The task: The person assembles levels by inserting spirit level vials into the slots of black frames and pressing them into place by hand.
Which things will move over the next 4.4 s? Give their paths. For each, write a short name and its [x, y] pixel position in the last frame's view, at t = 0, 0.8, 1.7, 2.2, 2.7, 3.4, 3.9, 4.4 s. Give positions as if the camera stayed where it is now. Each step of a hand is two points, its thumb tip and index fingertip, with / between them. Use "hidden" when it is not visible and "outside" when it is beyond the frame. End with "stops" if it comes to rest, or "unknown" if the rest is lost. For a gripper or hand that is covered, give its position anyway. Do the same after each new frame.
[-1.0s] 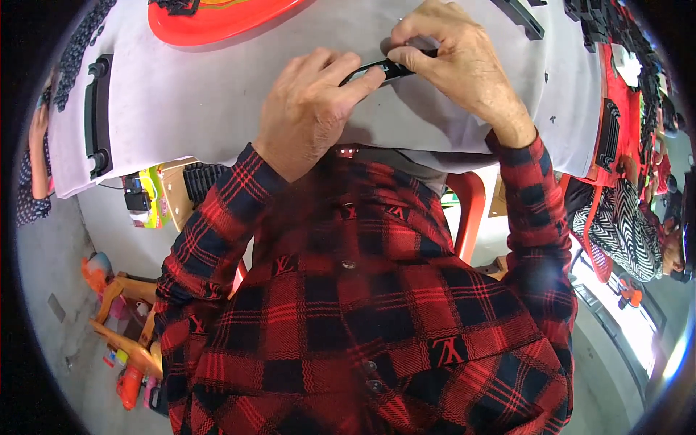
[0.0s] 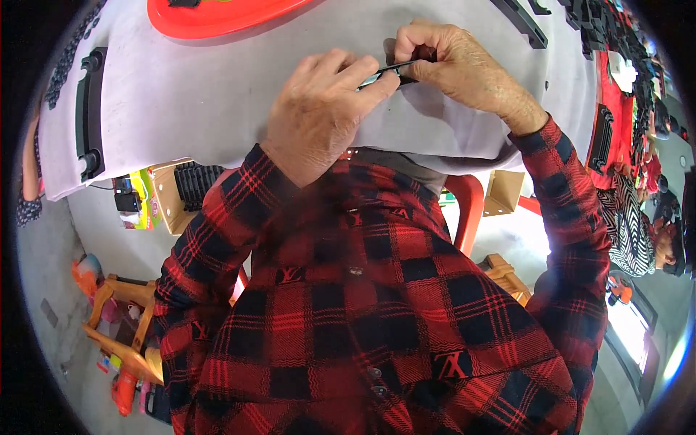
black plastic level frame: [383, 74] [380, 74] [384, 68] [382, 73] [360, 68] [350, 77] [359, 107] [372, 116]
left hand: [363, 100]/[388, 78] [359, 104]/[386, 79] [354, 95]/[384, 74] [348, 99]/[369, 76] [324, 101]/[317, 55] [325, 78]/[356, 45] [326, 100]/[381, 83] [342, 103]/[391, 94]
right hand: [405, 70]/[406, 66] [406, 71]/[409, 69] [400, 65]/[404, 59] [400, 63]/[399, 60] [409, 57]/[402, 55] [379, 108]/[390, 96] [364, 135]/[387, 110] [398, 130]/[411, 106]

